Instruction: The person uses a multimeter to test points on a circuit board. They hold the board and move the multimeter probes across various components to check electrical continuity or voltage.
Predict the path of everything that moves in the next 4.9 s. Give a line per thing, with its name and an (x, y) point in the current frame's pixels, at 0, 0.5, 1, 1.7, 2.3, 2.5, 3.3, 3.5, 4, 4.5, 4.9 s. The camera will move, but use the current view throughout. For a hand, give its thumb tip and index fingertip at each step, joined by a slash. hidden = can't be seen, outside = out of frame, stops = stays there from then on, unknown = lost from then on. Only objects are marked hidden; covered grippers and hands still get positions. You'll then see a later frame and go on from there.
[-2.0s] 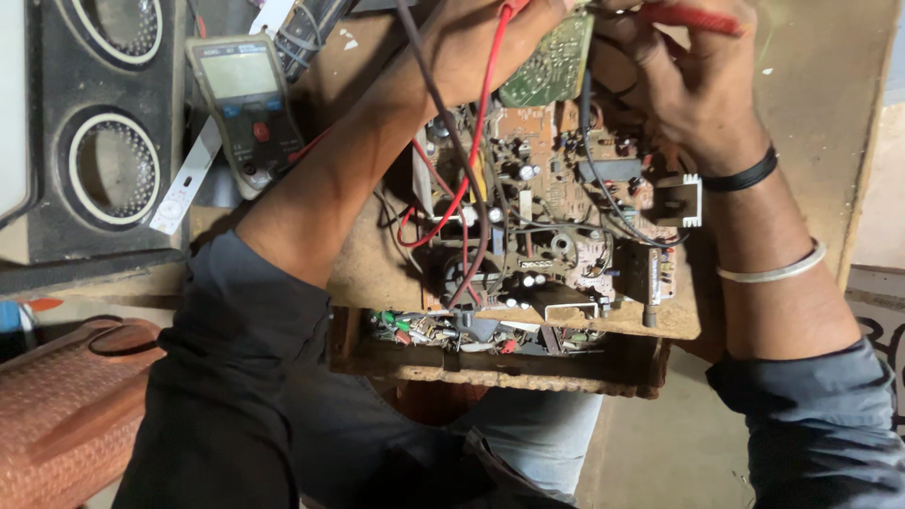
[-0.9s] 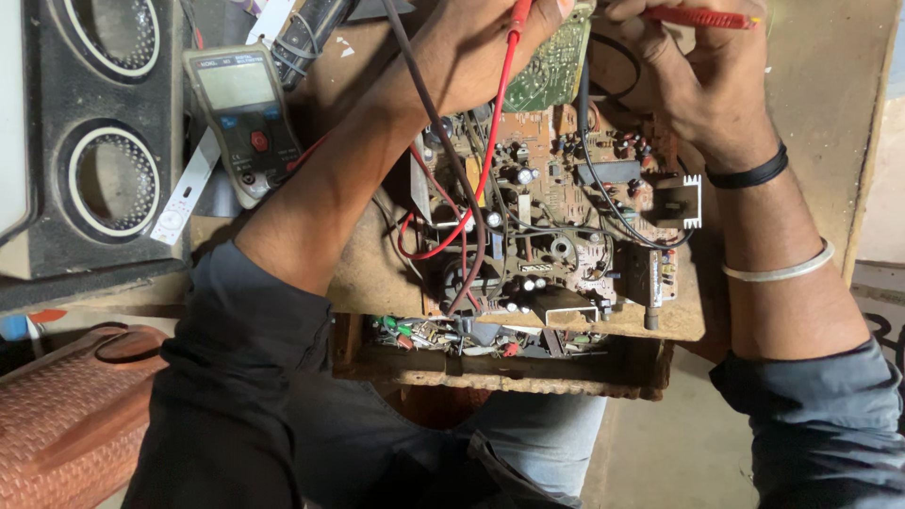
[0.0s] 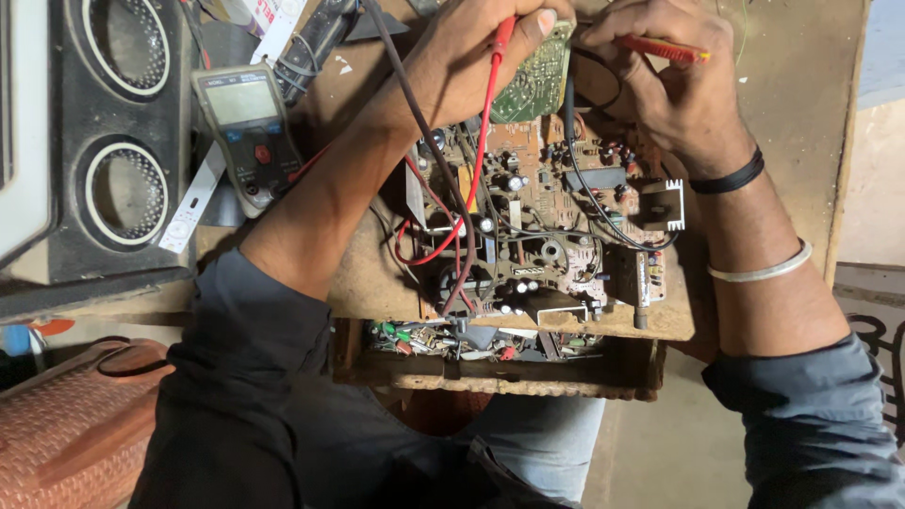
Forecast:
red multimeter probe: (503, 35) (508, 37) (510, 37) (512, 45) (519, 34) (516, 35) (520, 36) (524, 31) (527, 38) (530, 40) (524, 35)
red and yellow screwdriver: (656, 48) (657, 53) (678, 24) outside (668, 46) (657, 55) (650, 75) (655, 60) (664, 59) (662, 67) (651, 61)
left hand: (550, 16)/(560, 17) (553, 21)/(559, 22) (552, 24)/(559, 27) (578, 59)/(560, 32) (568, 80)/(551, 32) (568, 76)/(553, 28) (565, 83)/(546, 37) (568, 85)/(543, 33) (571, 87)/(553, 36) stops
right hand: (625, 47)/(601, 47) (626, 42)/(604, 43) (638, 24)/(618, 21) (634, 16)/outside (622, 42)/(607, 41) (633, 53)/(599, 45) (630, 54)/(601, 53) (626, 52)/(590, 50) (628, 52)/(599, 46) (627, 57)/(605, 54) (628, 50)/(600, 46)

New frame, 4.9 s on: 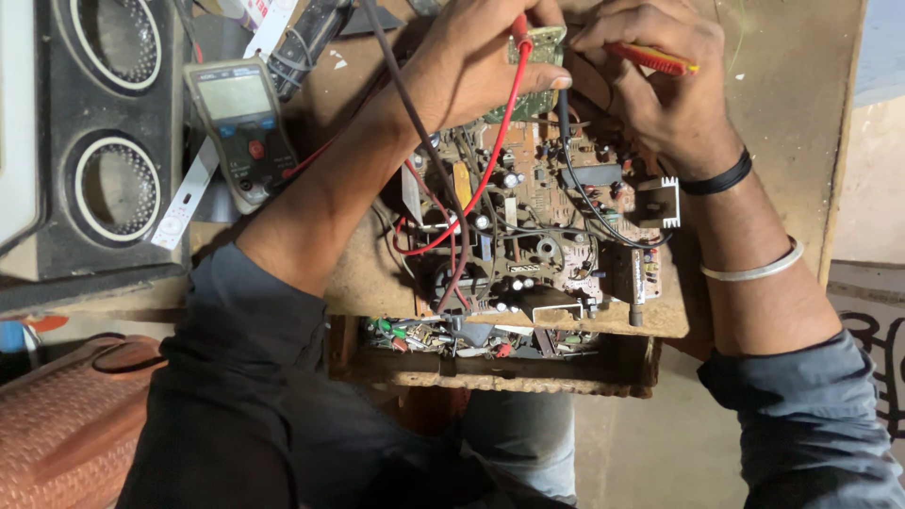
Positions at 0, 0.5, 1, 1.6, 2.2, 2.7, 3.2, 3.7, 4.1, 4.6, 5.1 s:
red and yellow screwdriver: (648, 57) (652, 50) (654, 46) (646, 63) (664, 54) (659, 57) (655, 57) (651, 60) (674, 43) (678, 29) (673, 25)
left hand: (566, 84)/(548, 31) (565, 86)/(547, 32) (560, 87)/(542, 32) (569, 77)/(545, 24) (570, 76)/(553, 25) (568, 77)/(549, 27) (568, 81)/(550, 28) (564, 80)/(546, 28) (572, 79)/(550, 28) (578, 63)/(552, 37) (567, 92)/(554, 31)
right hand: (625, 46)/(596, 42) (628, 46)/(597, 41) (620, 48)/(594, 39) (624, 49)/(601, 38) (622, 51)/(606, 40) (618, 58)/(602, 44) (619, 60)/(602, 47) (613, 60)/(597, 49) (634, 39)/(614, 24) (628, 28)/(619, 21) (615, 37)/(610, 29)

